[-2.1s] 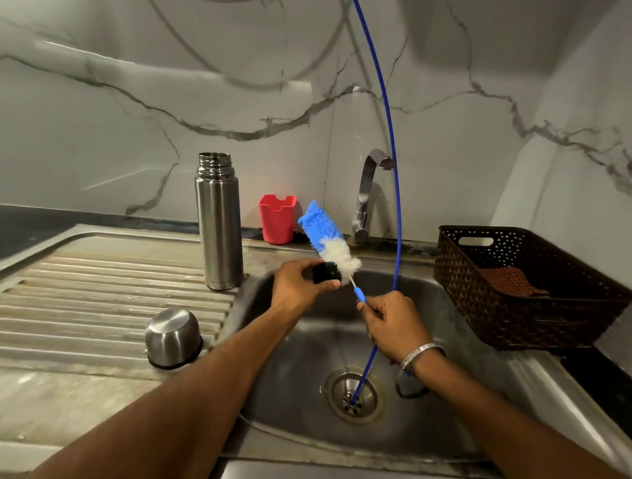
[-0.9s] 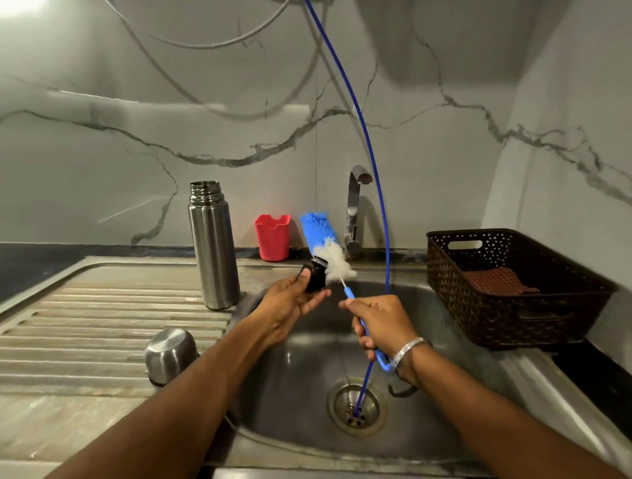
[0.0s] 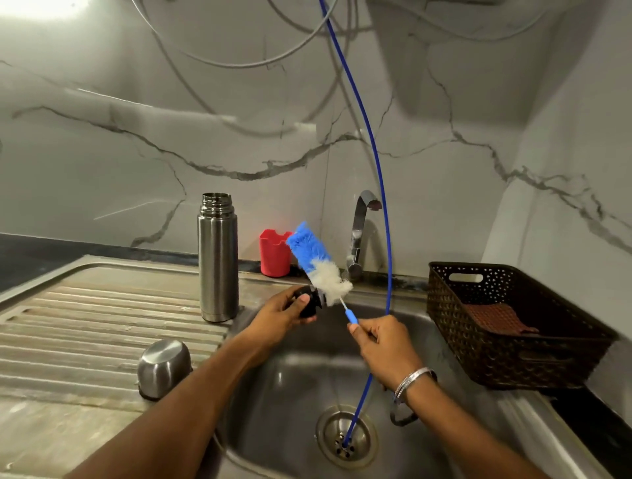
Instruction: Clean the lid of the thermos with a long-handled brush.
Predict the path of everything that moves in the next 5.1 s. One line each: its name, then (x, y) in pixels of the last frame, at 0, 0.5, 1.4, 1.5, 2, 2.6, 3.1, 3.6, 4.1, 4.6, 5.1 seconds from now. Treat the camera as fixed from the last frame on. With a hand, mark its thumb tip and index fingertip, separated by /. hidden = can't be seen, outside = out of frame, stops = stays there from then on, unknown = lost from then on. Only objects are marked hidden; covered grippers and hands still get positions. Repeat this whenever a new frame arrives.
blue and white bottle brush: (333, 285) (331, 283) (340, 294) (334, 293) (348, 292) (343, 283) (344, 286) (349, 276) (325, 283) (355, 272) (355, 272)
black thermos stopper: (308, 300) (316, 304) (320, 305) (304, 292) (331, 297) (332, 297) (331, 299) (322, 283) (302, 289) (314, 278) (311, 299)
left hand: (305, 298)/(313, 292) (316, 302)/(320, 285) (326, 309)/(319, 288) (313, 296)/(307, 277) (327, 301)/(323, 282) (320, 293)/(325, 282) (321, 297)/(328, 288) (315, 285)/(315, 273) (304, 290)/(303, 277) (310, 283)/(308, 273) (318, 304)/(306, 292)
right hand: (351, 323)/(361, 351) (353, 318)/(351, 328) (356, 328)/(356, 346) (353, 329)/(348, 336) (363, 328)/(367, 349) (360, 323)/(346, 327) (353, 327)/(347, 342) (359, 315)/(350, 324) (348, 323)/(352, 343) (370, 312)/(362, 328) (371, 307)/(365, 293)

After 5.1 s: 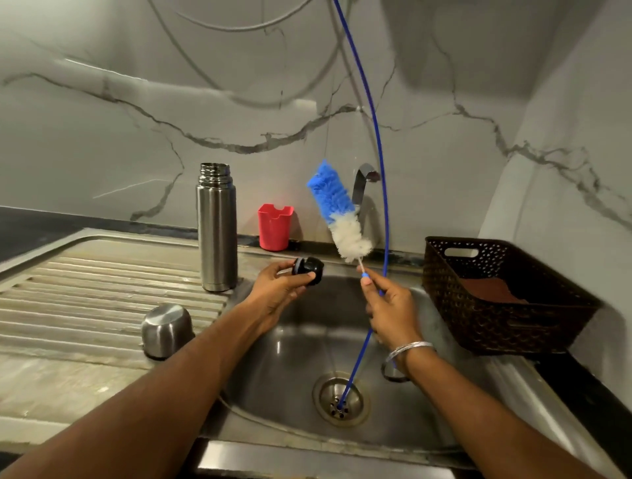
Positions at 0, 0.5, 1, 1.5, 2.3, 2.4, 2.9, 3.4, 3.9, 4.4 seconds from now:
blue and white bottle brush: (352, 243) (338, 270) (339, 276) (338, 269) (340, 277) (343, 273) (339, 283) (342, 275) (331, 268) (333, 271)
black thermos stopper: (309, 270) (304, 269) (305, 270) (314, 271) (297, 251) (296, 249) (295, 258) (297, 256) (296, 268) (290, 260)
left hand: (315, 275)/(303, 264) (308, 274)/(295, 257) (306, 270)/(300, 263) (315, 273)/(310, 259) (292, 253)/(290, 251) (291, 252)/(289, 251) (289, 256)/(287, 255) (291, 258)/(291, 257) (282, 259)/(292, 272) (277, 256)/(297, 270)
right hand: (367, 277)/(361, 263) (355, 286)/(355, 259) (352, 290)/(351, 263) (354, 286)/(348, 261) (356, 292)/(351, 270) (358, 291)/(355, 267) (356, 296)/(351, 274) (359, 294)/(353, 272) (355, 289)/(347, 261) (355, 292)/(348, 256)

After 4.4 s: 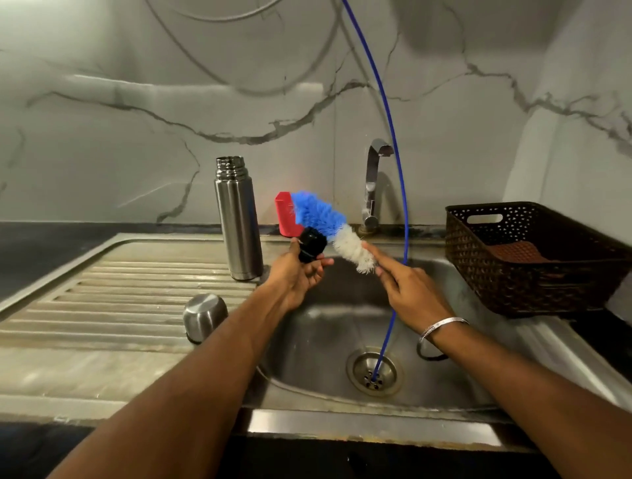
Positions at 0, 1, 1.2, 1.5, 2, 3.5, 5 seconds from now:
black thermos stopper: (311, 244) (314, 259) (316, 259) (312, 257) (314, 261) (313, 257) (313, 249)
left hand: (298, 241)/(319, 253) (304, 247)/(320, 259) (305, 247)/(319, 256) (307, 248)/(320, 255) (309, 253)/(321, 252) (314, 255)/(318, 254) (323, 255)/(321, 239)
right hand: (379, 268)/(368, 233) (383, 276)/(355, 242) stops

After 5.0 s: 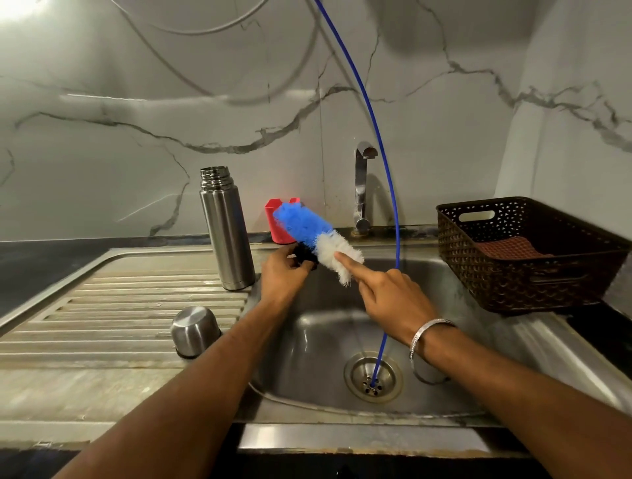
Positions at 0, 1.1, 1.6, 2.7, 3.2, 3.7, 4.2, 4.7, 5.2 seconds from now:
blue and white bottle brush: (339, 254) (347, 253) (349, 258) (362, 245) (337, 261) (334, 265) (343, 263) (351, 261) (343, 239)
black thermos stopper: (304, 255) (225, 282) (221, 290) stops
steel thermos cup lid: (195, 330) (195, 330) (195, 330) (314, 272) (319, 273) (317, 271) (322, 266) (317, 258) (308, 237)
left hand: (313, 260)/(311, 245) (225, 293)/(219, 283) (232, 284)/(198, 263) (328, 292)/(322, 268) (313, 270)/(282, 250) (315, 272)/(282, 240) (311, 272)/(290, 232) (298, 264)/(283, 230) (295, 249)/(257, 245)
right hand: (365, 276)/(342, 241) (373, 275)/(371, 279) (375, 279)/(370, 286) (383, 263)/(376, 259) (365, 278)/(356, 242) (358, 282)/(351, 255) (362, 275)/(353, 253) (374, 272)/(367, 250) (365, 262)/(357, 231)

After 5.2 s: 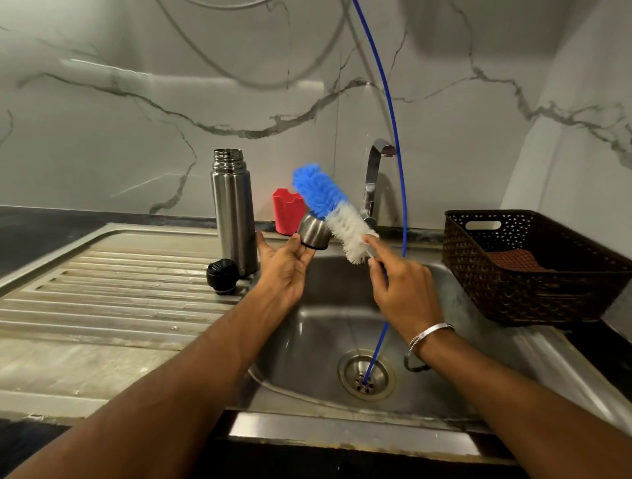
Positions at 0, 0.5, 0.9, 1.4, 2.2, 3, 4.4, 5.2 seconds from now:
blue and white bottle brush: (354, 235) (355, 236) (351, 242) (349, 242) (345, 230) (358, 245) (361, 250) (351, 257)
steel thermos cup lid: (315, 230) (324, 242) (320, 247) (321, 248) (325, 241) (326, 223) (328, 256) (323, 254)
left hand: (302, 241)/(262, 233) (308, 242)/(295, 231) (307, 239)/(293, 229) (312, 240)/(286, 229) (313, 237)/(302, 229) (319, 231)/(309, 232) (312, 256)/(312, 246) (340, 276)/(314, 226)
right hand: (374, 261)/(369, 228) (381, 267)/(364, 235) (382, 274)/(360, 244) (374, 268)/(357, 244) (374, 266)/(355, 238) (362, 266)/(362, 251) (378, 270)/(379, 247) (369, 278)/(362, 254)

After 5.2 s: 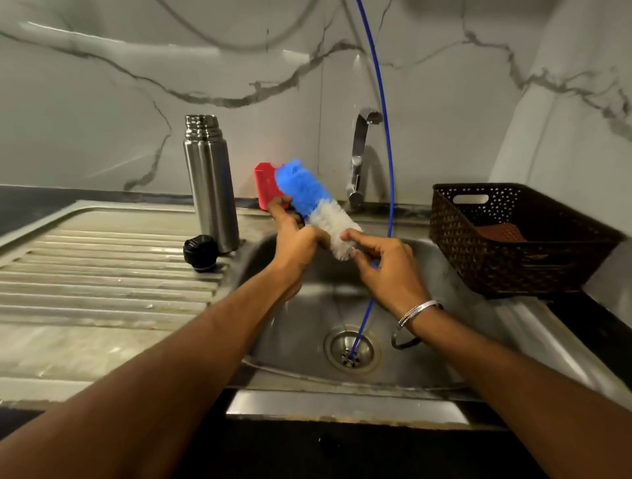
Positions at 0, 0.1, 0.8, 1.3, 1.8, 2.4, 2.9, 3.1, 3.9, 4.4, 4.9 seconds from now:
blue and white bottle brush: (337, 228) (351, 221) (347, 218) (359, 218) (348, 243) (351, 267) (348, 237) (335, 246) (340, 232) (348, 234) (331, 244)
steel thermos cup lid: (308, 227) (321, 224) (316, 221) (306, 224) (287, 220) (277, 193) (270, 194) (271, 196) (269, 198) (274, 200) (268, 196)
left hand: (325, 248)/(298, 197) (337, 251)/(310, 195) (318, 253)/(308, 187) (321, 250)/(315, 202) (271, 210)/(285, 217) (273, 181)/(263, 186) (267, 186)/(270, 186) (266, 187)/(270, 189) (269, 187)/(274, 196) (272, 189)/(277, 198) (265, 189)/(272, 197)
right hand: (355, 250)/(348, 225) (363, 242)/(357, 219) (360, 242)/(357, 214) (379, 254)/(374, 242) (372, 281)/(360, 270) (380, 305)/(370, 303) (380, 260)/(371, 258) (374, 263)/(361, 267) (370, 256)/(366, 241) (376, 259)/(385, 254) (364, 267)/(357, 270)

